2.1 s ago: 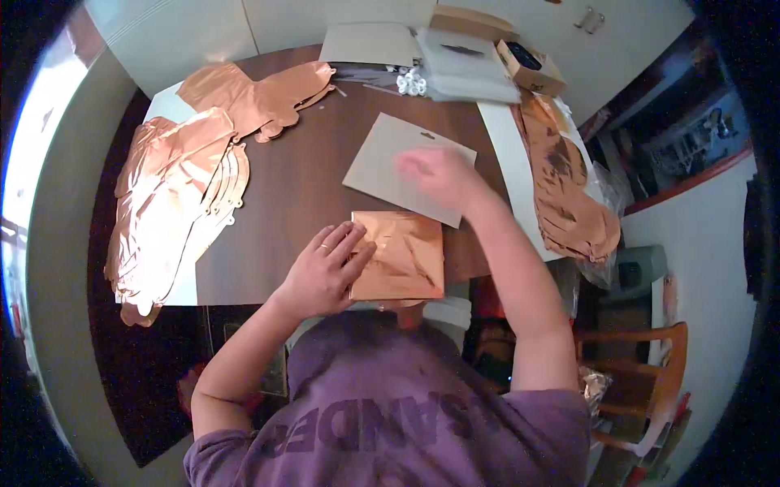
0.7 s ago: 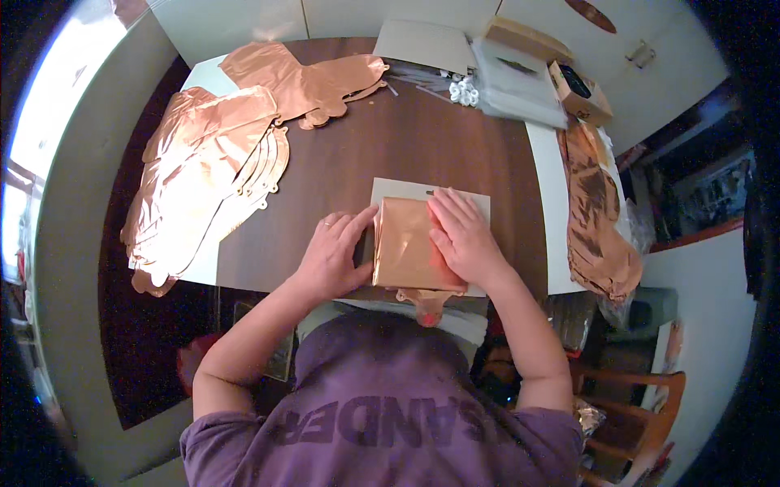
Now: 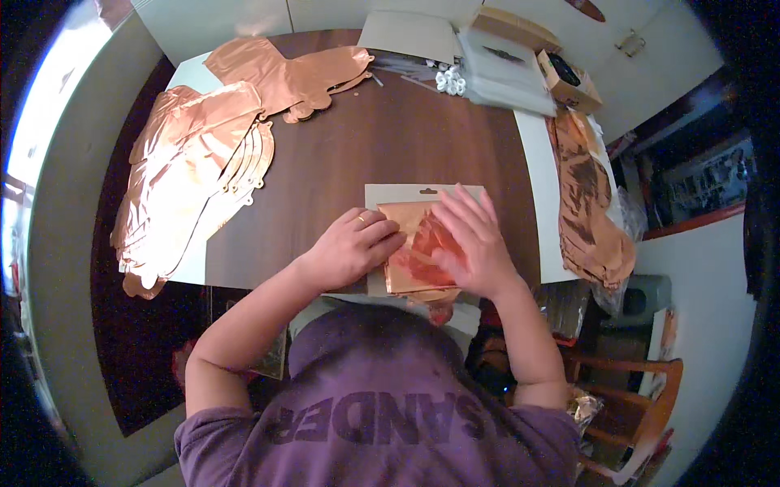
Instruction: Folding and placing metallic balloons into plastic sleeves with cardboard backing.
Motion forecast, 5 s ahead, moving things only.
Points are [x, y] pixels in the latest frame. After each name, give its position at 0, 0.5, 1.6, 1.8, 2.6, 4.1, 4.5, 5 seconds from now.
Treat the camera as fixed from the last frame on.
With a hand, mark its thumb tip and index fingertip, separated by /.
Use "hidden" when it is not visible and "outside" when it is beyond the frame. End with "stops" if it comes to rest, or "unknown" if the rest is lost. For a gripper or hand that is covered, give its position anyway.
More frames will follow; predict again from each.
folded rose-gold foil balloon: [420, 248] [436, 233] [436, 229] [439, 228] [441, 226] [438, 221] stops
left hand: [381, 259]/[404, 237] [373, 216]/[366, 205] [403, 218]/[405, 231] [398, 216]/[401, 226] [399, 213]/[405, 221] [405, 224]/[408, 213] stops
right hand: [432, 250]/[437, 207] [448, 248]/[450, 232] [468, 254]/[481, 235] [493, 233]/[483, 247] [477, 216]/[473, 220] [470, 233]/[459, 237] [428, 278]/[442, 233] [429, 251]/[425, 223]

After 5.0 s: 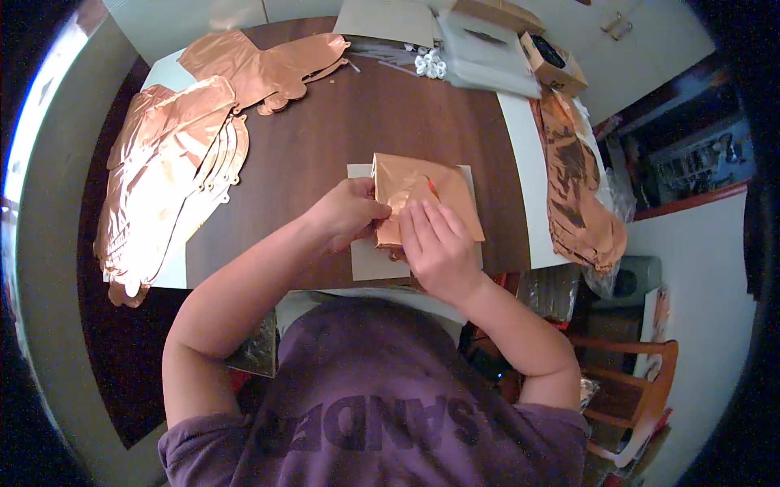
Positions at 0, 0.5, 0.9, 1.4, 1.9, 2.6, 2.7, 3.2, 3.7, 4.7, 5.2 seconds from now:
left hand: [391, 208]/[394, 201] [372, 165]/[383, 143] [377, 178]/[383, 165] [367, 195]/[373, 191] [378, 196]/[374, 179] [369, 203]/[360, 184] [378, 213]/[378, 193] [396, 248]/[388, 204] [393, 247]/[386, 198] [406, 255]/[384, 199] [399, 258]/[388, 197]
right hand: [413, 240]/[408, 211] [423, 231]/[421, 203] [426, 236]/[422, 207] [416, 256]/[410, 231] [416, 255]/[409, 227] [419, 255]/[408, 233] [418, 255]/[408, 234] [416, 258]/[408, 234] [420, 264]/[409, 235] [419, 264]/[411, 232] [367, 242]/[375, 186]

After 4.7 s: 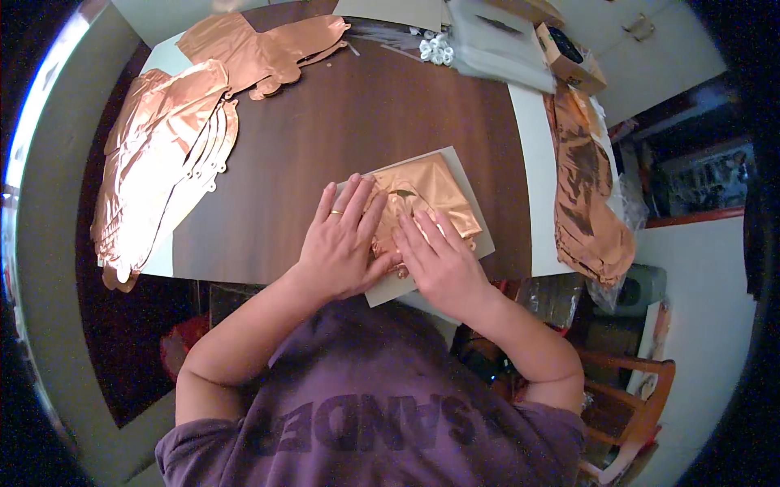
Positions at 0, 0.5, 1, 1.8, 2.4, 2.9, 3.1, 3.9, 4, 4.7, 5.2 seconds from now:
folded rose-gold foil balloon: [418, 209] [420, 208] [418, 217] [417, 221] [410, 218] stops
left hand: [397, 253]/[377, 192] [390, 256]/[382, 191] [401, 262]/[379, 191] [401, 261]/[380, 190] [382, 299]/[398, 237] [419, 243]/[401, 188] [424, 238]/[389, 179] unknown
right hand: [411, 264]/[404, 229] [355, 238]/[367, 179] [415, 224]/[441, 167] [408, 218]/[419, 164] [396, 216]/[407, 160] [404, 211]/[406, 161] [409, 207]/[409, 161] [440, 211]/[446, 169] [415, 217]/[425, 171] [404, 216]/[415, 164] [407, 210]/[421, 159]

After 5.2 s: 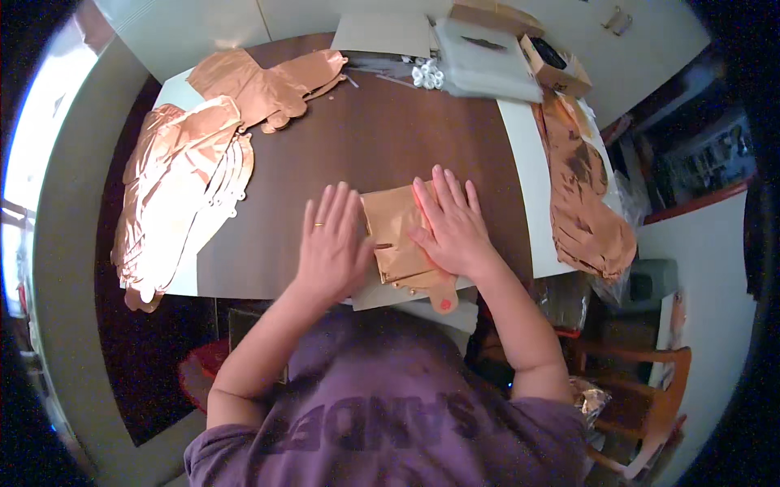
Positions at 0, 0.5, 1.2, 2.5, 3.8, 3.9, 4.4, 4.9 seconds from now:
small white ribbon roll: hidden hidden hidden hidden [479, 176] [496, 191] [521, 222] [515, 235]
left hand: [372, 240]/[355, 194] [386, 255]/[378, 210] [419, 256]/[398, 195] [378, 298]/[402, 266] [371, 270]/[390, 241] stops

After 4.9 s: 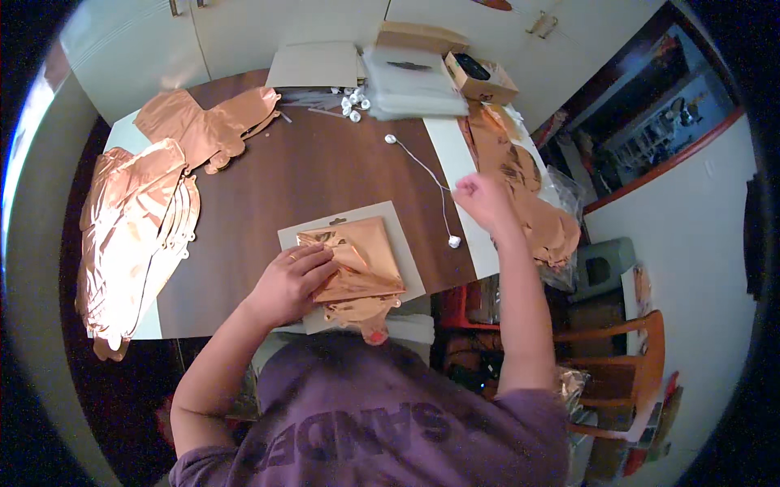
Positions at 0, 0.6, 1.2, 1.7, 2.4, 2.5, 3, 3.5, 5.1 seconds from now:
small white ribbon roll: [455, 241] [455, 241] [452, 248] [415, 247] [352, 246] hidden hidden hidden hidden
white ribbon roll with loose tail: [390, 139] [311, 148] stops
left hand: [324, 290]/[334, 264] [324, 291]/[336, 265] [324, 286]/[334, 266] [311, 258]/[334, 232] [315, 250]/[331, 230] [315, 249]/[330, 229] [310, 245]/[330, 222] [319, 271]/[331, 252] [346, 295]/[342, 220]
right hand: [453, 196]/[460, 192] [323, 165]/[316, 157] [450, 249]/[449, 240] [374, 294]/[373, 248] [392, 307]/[378, 290] [387, 307]/[375, 294] [361, 244]/[376, 230] [415, 237]/[410, 211] [396, 249]/[399, 251]

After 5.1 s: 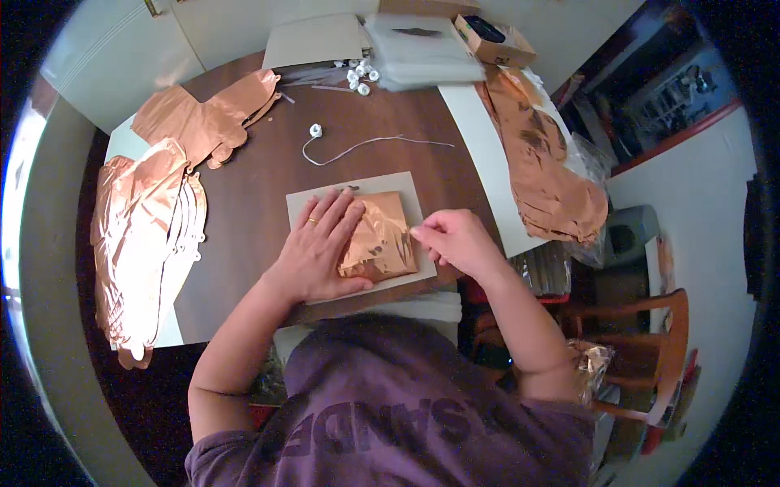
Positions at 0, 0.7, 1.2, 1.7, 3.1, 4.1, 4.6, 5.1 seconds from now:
folded rose-gold foil balloon: [370, 237] [373, 238] [377, 238] [376, 236] [364, 236] [379, 272] [405, 285] [454, 260]
cardboard backing with hang slot: [361, 239] [361, 239] [361, 239] [361, 239] [361, 239] [371, 276] [404, 284] [454, 257]
left hand: [370, 282]/[360, 202] [372, 284]/[366, 202] [382, 268]/[362, 201] [379, 264]/[360, 201] [377, 258]/[340, 205] [361, 290]/[339, 238] [368, 259]/[349, 211] [416, 59]/[406, 51]
right hand: [421, 230]/[424, 230] [402, 224]/[407, 230] [420, 223]/[425, 193] [368, 235]/[387, 188] [372, 232]/[392, 182] [442, 308]/[444, 310] [425, 305]/[417, 308] [477, 280]/[463, 287]

